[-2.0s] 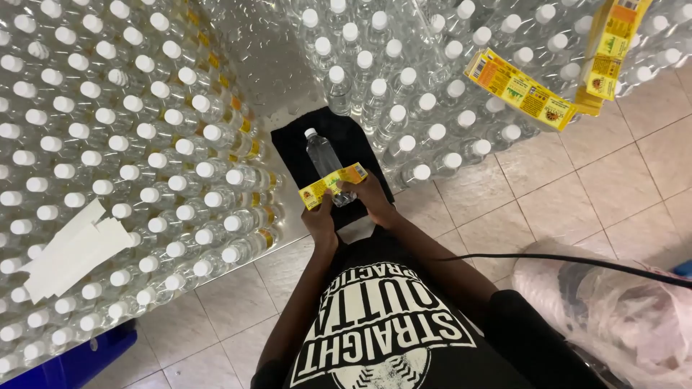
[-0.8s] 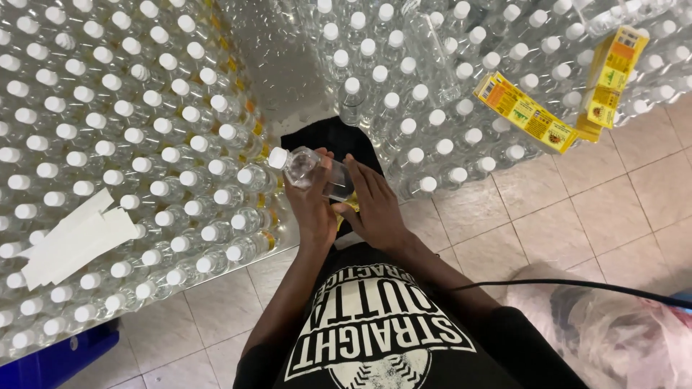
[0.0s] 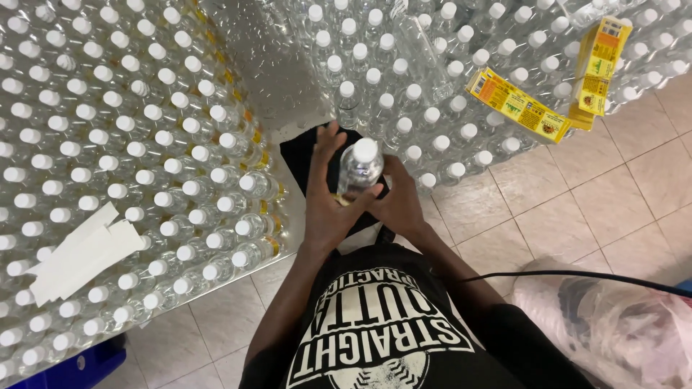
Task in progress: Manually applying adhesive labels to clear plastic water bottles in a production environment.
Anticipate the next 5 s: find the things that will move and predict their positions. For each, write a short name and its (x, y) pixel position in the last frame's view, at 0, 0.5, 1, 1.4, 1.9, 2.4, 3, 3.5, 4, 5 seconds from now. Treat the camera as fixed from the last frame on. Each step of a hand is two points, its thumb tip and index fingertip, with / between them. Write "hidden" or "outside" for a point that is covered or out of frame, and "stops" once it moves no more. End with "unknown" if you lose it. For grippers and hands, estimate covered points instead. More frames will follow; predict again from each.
clear plastic bottle with white cap: (348, 105) (348, 105) (348, 105) (348, 105) (348, 105) (348, 105) (348, 105) (348, 105) (343, 110) (337, 187)
clear plastic bottle with white cap: (360, 170) (388, 171) (353, 232) (325, 215) (278, 211) (280, 204) (267, 197) stops
yellow adhesive label: (344, 199) (340, 160) (320, 198) (307, 224) hidden hidden hidden hidden hidden hidden
left hand: (382, 183)/(343, 133) (362, 188)/(343, 166) (354, 215)/(334, 197) (334, 242)/(311, 225) (329, 240)/(316, 225) (312, 220)/(301, 209) (314, 220)/(292, 206) (328, 226)/(325, 212) (358, 214)/(333, 184) (335, 229)/(327, 208)
right hand: (363, 188)/(370, 158) (357, 186)/(383, 156) (339, 251)/(331, 217) (324, 236)/(322, 198) (281, 221)/(277, 193) (279, 214)/(282, 183) (266, 214)/(271, 180) (313, 183)/(313, 161) (335, 120)/(344, 89) (314, 177)/(331, 149)

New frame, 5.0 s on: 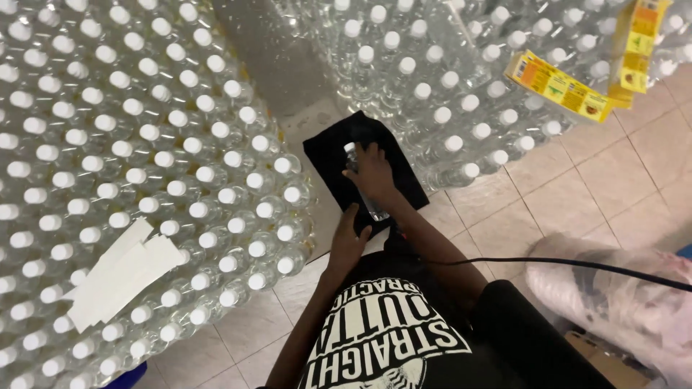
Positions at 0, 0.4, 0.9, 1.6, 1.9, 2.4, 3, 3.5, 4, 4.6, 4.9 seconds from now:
clear plastic bottle with white cap: (365, 182) (371, 180) (392, 172) (383, 179) stops
yellow adhesive label: hidden hidden (562, 83) (507, 152) (486, 155) (452, 180) (412, 168) (453, 184) (465, 158) (414, 196) (381, 171)
white label backing strip: hidden hidden hidden hidden hidden hidden hidden hidden (435, 171) (398, 193) (266, 214)
left hand: (369, 224)/(358, 203) (369, 214)/(354, 192) (422, 186)/(414, 168) (480, 148)/(468, 134) (462, 159)/(452, 148) (439, 173)/(437, 167) (383, 156)/(383, 155) (440, 175)/(438, 165) (422, 188)/(427, 170) (390, 184)/(403, 171) (216, 240)/(218, 219)
right hand: (342, 172)/(357, 142) (481, 119)/(482, 106) (553, 100)/(554, 90) (545, 134)/(535, 132) (481, 165)/(504, 124) (451, 177)/(446, 159) (456, 209)/(450, 199) (468, 181)/(463, 175) (485, 155)/(473, 155) (429, 189)/(420, 183) (437, 163)/(429, 157)

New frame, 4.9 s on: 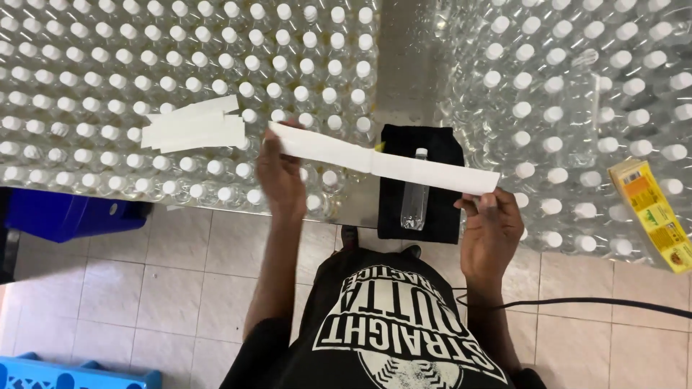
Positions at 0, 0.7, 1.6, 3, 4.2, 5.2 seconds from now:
clear plastic bottle with white cap: (415, 191) (415, 191) (415, 191) (415, 191) (415, 191) (429, 187)
yellow adhesive label: (435, 174) (472, 192) (447, 184) (429, 204) (418, 211) (411, 205)
white label backing strip: (321, 147) (194, 127) stops
left hand: (274, 136)/(286, 122) (133, 106)/(139, 104) (449, 181)/(442, 163) (422, 201)/(413, 202) (407, 209)/(402, 209) (407, 206)/(397, 206)
right hand: (487, 197)/(484, 188) (506, 206)/(499, 200) (511, 201)/(520, 204) (449, 209)/(447, 206) (429, 214)/(432, 213) (424, 203)/(429, 202)

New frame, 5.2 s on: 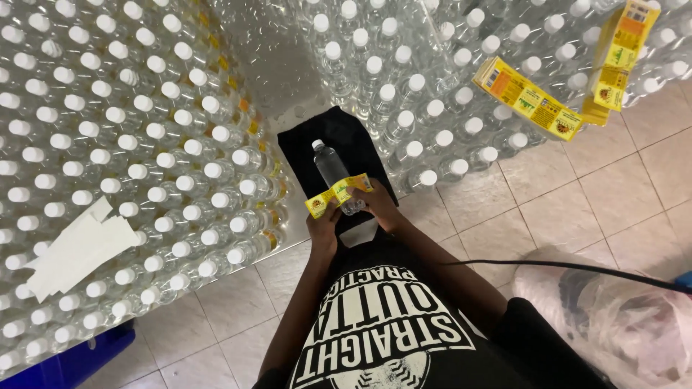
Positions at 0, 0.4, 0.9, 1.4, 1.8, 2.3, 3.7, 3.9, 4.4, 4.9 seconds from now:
clear plastic bottle with white cap: (336, 176) (335, 168) (309, 180) (314, 183) (350, 187) (379, 168) (275, 214) stops
clear plastic bottle with white cap: (335, 69) (335, 69) (335, 69) (335, 69) (335, 69) (335, 69) hidden hidden (333, 64) (346, 131)
yellow adhesive label: (339, 193) (355, 185) (348, 179) (347, 210) (310, 199) (343, 155) hidden hidden hidden hidden
left hand: (337, 197)/(331, 200) (310, 191)/(300, 175) (309, 155)/(285, 151) (336, 168)/(310, 155) (386, 192)/(354, 153) (358, 191)/(346, 170) (301, 226)/(302, 217) (300, 227)/(301, 214) (324, 234)/(330, 220) (350, 230)/(352, 213)
right hand: (345, 188)/(354, 182) (356, 197)/(365, 154) (349, 203)/(355, 172) (344, 204)/(346, 164) (347, 208)/(358, 163) (368, 176)/(390, 146) (287, 224)/(286, 193) (301, 209)/(290, 191) (329, 74)/(337, 39) (335, 135)/(373, 109)

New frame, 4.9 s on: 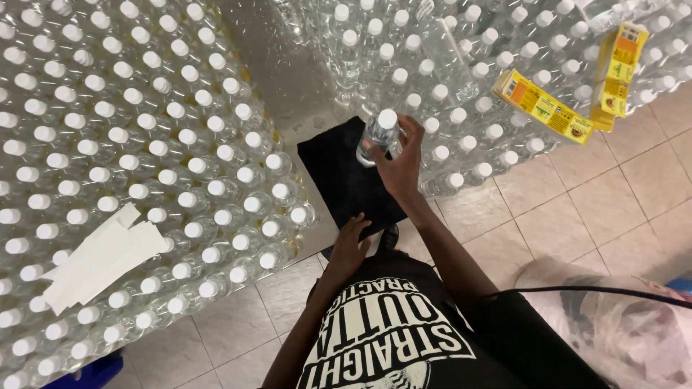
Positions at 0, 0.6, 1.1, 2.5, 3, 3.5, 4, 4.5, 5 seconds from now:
clear plastic bottle with white cap: (377, 137) (365, 187) (363, 182) (368, 185) (360, 189) stops
yellow adhesive label: hidden hidden hidden (541, 101) (450, 163) (428, 173) (430, 182) (387, 184) (424, 184)
left hand: (369, 238)/(370, 221) (363, 235)/(362, 223) (365, 221)/(353, 202) (378, 198)/(356, 174) (430, 158)/(417, 133) (415, 175)/(413, 164) (414, 183)/(415, 180) (370, 168)/(369, 164) (395, 200)/(393, 180)
right hand: (365, 142)/(401, 117) (346, 173)/(362, 158) (359, 175)/(365, 151) (530, 105)/(534, 107) (456, 158)/(460, 147) (420, 179)/(431, 157) (440, 175)/(435, 169) (443, 196)/(437, 182) (442, 178)/(437, 175)

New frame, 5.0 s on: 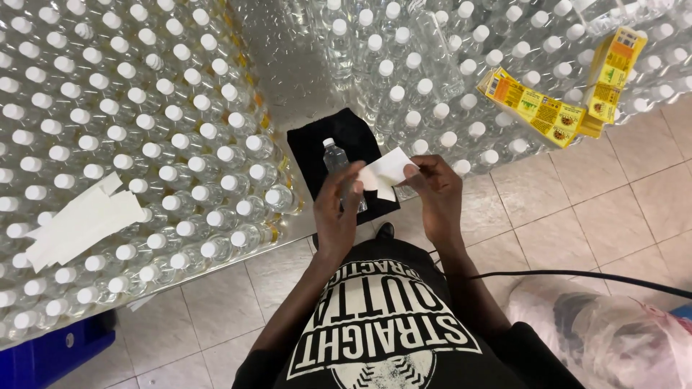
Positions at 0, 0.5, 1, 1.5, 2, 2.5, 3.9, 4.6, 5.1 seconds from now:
yellow adhesive label: (389, 171) (371, 196) (311, 190) (352, 170) (348, 169) (324, 189) (349, 193) stops
white label backing strip: (369, 178) (356, 193) (272, 195) (69, 218) (77, 220) stops
left hand: (359, 184)/(358, 164) (344, 187)/(375, 188) (235, 187)/(263, 169) (13, 241)/(9, 227) (7, 249)/outside (298, 187)/(323, 175) (338, 192)/(333, 198) (343, 196)/(337, 202) (340, 198)/(336, 203)
right hand: (407, 166)/(405, 164) (357, 198)/(356, 188) (331, 191)/(333, 187) (379, 173)/(380, 167) (379, 172)/(379, 159) (350, 221)/(340, 224) (364, 182)/(368, 183) stops

